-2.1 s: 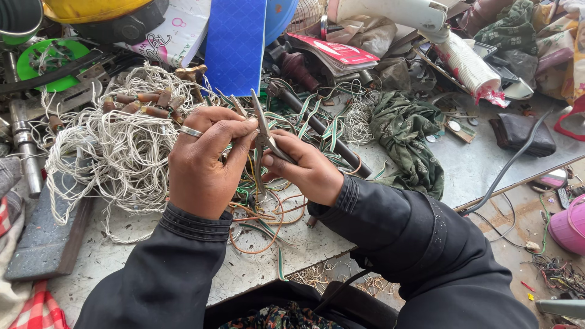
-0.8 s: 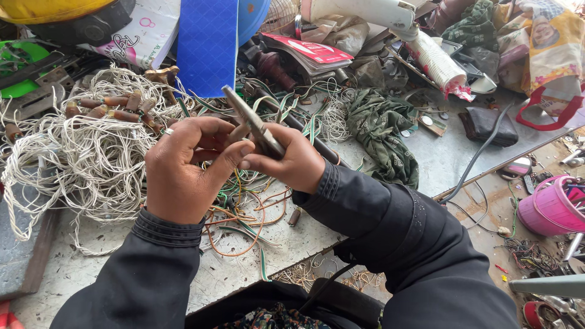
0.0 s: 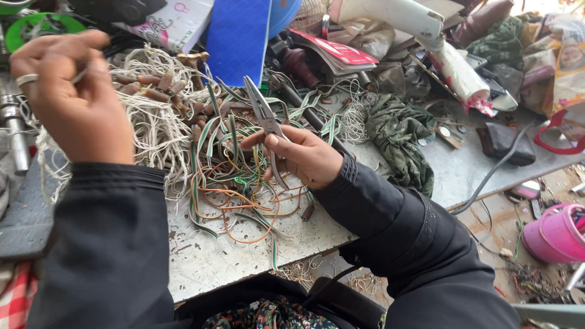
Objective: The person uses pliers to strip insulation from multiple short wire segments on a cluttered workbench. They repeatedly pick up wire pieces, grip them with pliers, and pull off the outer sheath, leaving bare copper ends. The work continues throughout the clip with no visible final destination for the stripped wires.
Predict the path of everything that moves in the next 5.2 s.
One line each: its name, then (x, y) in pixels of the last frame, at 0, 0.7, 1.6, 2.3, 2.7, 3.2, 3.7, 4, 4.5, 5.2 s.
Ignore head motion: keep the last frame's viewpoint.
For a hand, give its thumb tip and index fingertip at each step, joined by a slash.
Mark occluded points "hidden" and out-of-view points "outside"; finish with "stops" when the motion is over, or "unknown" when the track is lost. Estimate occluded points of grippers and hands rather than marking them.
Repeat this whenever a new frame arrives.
metal needle-nose pliers: (271, 126) (360, 62) (308, 93) (300, 99) (293, 108) (271, 136) (269, 137) (269, 138) (268, 140) (275, 130)
green-white wire with brown end: hidden hidden hidden hidden (246, 116) (259, 114) (266, 107) (277, 120) (278, 124) (281, 118)
left hand: (110, 67)/(106, 52) (260, 131)/(265, 95) (261, 135)/(269, 108) (258, 140)/(271, 114) (241, 109)/(242, 100) (247, 115)/(248, 110) (254, 125)/(265, 111) (263, 135)/(262, 119) (264, 138)/(266, 120) (270, 133)/(271, 115)
right hand: (272, 137)/(250, 139) (362, 69)/(323, 60) (307, 101)/(295, 108) (303, 109)/(280, 113) (295, 119)/(270, 122) (272, 147)/(254, 144) (268, 149)/(252, 142) (268, 150)/(255, 141) (266, 152)/(253, 148) (270, 150)/(258, 147)

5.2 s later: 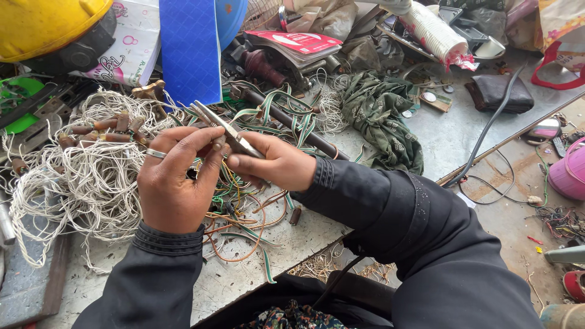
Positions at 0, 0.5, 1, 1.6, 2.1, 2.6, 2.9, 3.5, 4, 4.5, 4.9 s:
green-white wire with brown end: (229, 128) (223, 138) (174, 104) (216, 130) (222, 136) (229, 140) (228, 140) (216, 137) (228, 143) (217, 132) (218, 127)
left hand: (223, 145)/(216, 127) (231, 151)/(221, 136) (161, 123)/(153, 111) (210, 139)/(209, 129) (216, 142)/(218, 131) (233, 153)/(220, 137) (229, 151)/(221, 137) (217, 146)/(203, 135) (232, 154)/(215, 140) (216, 142)/(202, 126) (211, 144)/(200, 127)
right hand: (231, 160)/(223, 159) (233, 173)/(235, 161) (226, 166)/(205, 148) (231, 164)/(215, 143) (234, 158)/(218, 143) (229, 179)/(228, 152) (230, 178)/(228, 163) (233, 167)/(221, 170) (231, 171)/(232, 174) (231, 156)/(232, 149) (233, 163)/(221, 148)

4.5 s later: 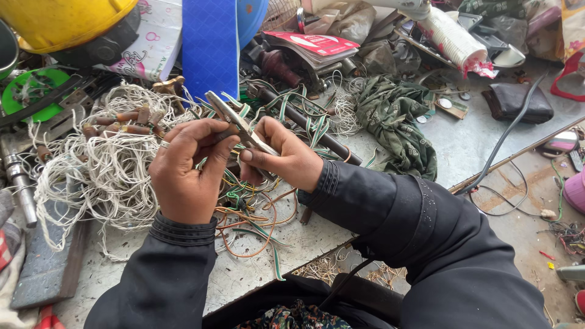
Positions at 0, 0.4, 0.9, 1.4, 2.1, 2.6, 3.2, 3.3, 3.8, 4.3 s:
metal needle-nose pliers: (247, 135) (245, 136) (247, 134) (247, 138) (248, 144) (256, 145) (255, 144) (254, 144) (247, 139) (252, 143)
green-white wire with brown end: (235, 130) (236, 125) (239, 127) (238, 132) (239, 136) (249, 140) (246, 139) (245, 140) (243, 128) (249, 130)
left hand: (233, 140)/(221, 124) (228, 141)/(219, 125) (233, 142)/(222, 130) (236, 146)/(223, 134) (239, 147)/(226, 137) (249, 154)/(236, 142) (242, 148)/(235, 138) (240, 148)/(232, 138) (239, 148)/(222, 136) (226, 142)/(236, 169)
right hand: (246, 154)/(247, 148) (249, 161)/(237, 146) (254, 160)/(247, 146) (254, 157)/(245, 149) (252, 164)/(245, 159) (245, 181)/(246, 178) (245, 176)/(260, 185) (244, 174)/(260, 185) (243, 172)/(244, 153) (251, 160)/(253, 144)

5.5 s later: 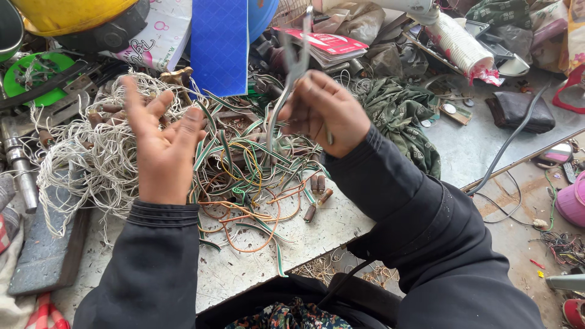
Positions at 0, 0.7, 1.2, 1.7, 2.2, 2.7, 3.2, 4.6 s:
metal needle-nose pliers: (297, 73) (326, 57) (293, 87) (293, 89) (257, 112) (230, 149) (240, 137) (251, 122)
green-white wire with brown connector: hidden hidden hidden (259, 126) (194, 104) (170, 95) (212, 105) (239, 114)
left hand: (195, 109)/(122, 78) (248, 147)/(252, 138) (202, 119)/(197, 101) (263, 146)/(248, 119) (198, 110)/(185, 91) (165, 97)/(147, 89) (211, 118)/(197, 107) (239, 134)/(227, 130)
right hand: (308, 81)/(296, 89) (311, 78)/(312, 62) (288, 106)/(296, 98) (278, 119)/(289, 105) (266, 149)/(260, 130) (264, 178)/(239, 153) (267, 172)/(244, 139) (262, 140)/(251, 139)

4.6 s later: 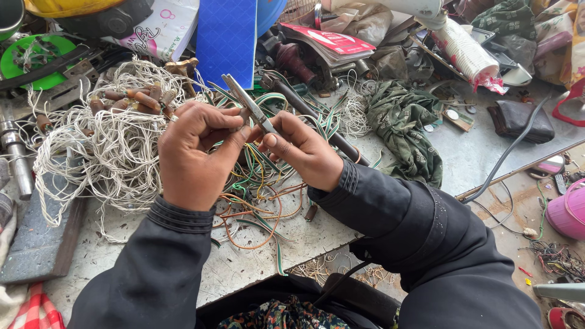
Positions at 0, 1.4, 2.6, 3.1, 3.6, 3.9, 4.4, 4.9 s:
metal needle-nose pliers: (259, 119) (267, 118) (255, 131) (249, 122) (235, 115) (237, 115) (240, 113) (256, 126)
green-white wire with brown connector: (249, 110) (243, 108) (242, 122) (238, 112) (226, 90) (229, 99) (233, 98) (249, 111)
left hand: (248, 130)/(237, 126) (241, 121)/(227, 116) (242, 131)/(230, 122) (233, 130)/(228, 98) (216, 115)/(200, 94) (215, 116)/(208, 103) (221, 120)/(214, 107) (239, 133)/(234, 120)
right hand: (270, 138)/(258, 136) (266, 140)/(263, 138) (265, 149)/(256, 117) (259, 162)/(255, 154) (280, 148)/(240, 130) (273, 154)/(241, 145) (268, 157)/(251, 131) (270, 140)/(248, 132)

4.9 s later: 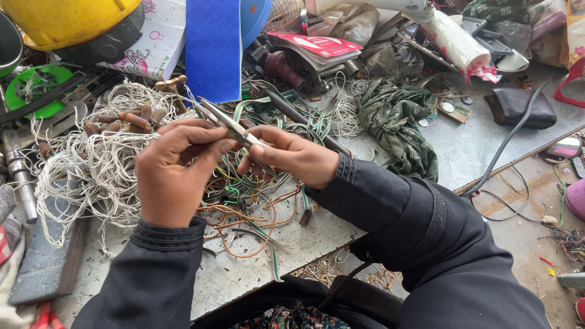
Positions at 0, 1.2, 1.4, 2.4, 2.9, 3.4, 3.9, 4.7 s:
metal needle-nose pliers: (243, 136) (251, 142) (253, 128) (281, 93) (261, 115) (255, 125) (244, 151) (245, 153)
green-white wire with brown connector: (232, 122) (236, 138) (167, 107) hidden hidden hidden hidden hidden
striped wire with brown cylindrical cap: hidden hidden hidden hidden (223, 158) (226, 120) (186, 96) (196, 104)
left hand: (225, 145)/(219, 132) (232, 142)/(226, 131) (164, 121)/(150, 114) (239, 148)/(238, 143) (228, 154)/(222, 154) (205, 126)/(200, 110) (176, 114)/(172, 89) (184, 125)/(184, 95)
right hand: (257, 149)/(237, 142) (249, 156)/(256, 173) (263, 140)/(258, 146) (294, 98)/(282, 101) (273, 119)/(265, 123) (264, 132)/(262, 135) (256, 157)/(253, 156) (255, 157)/(254, 155)

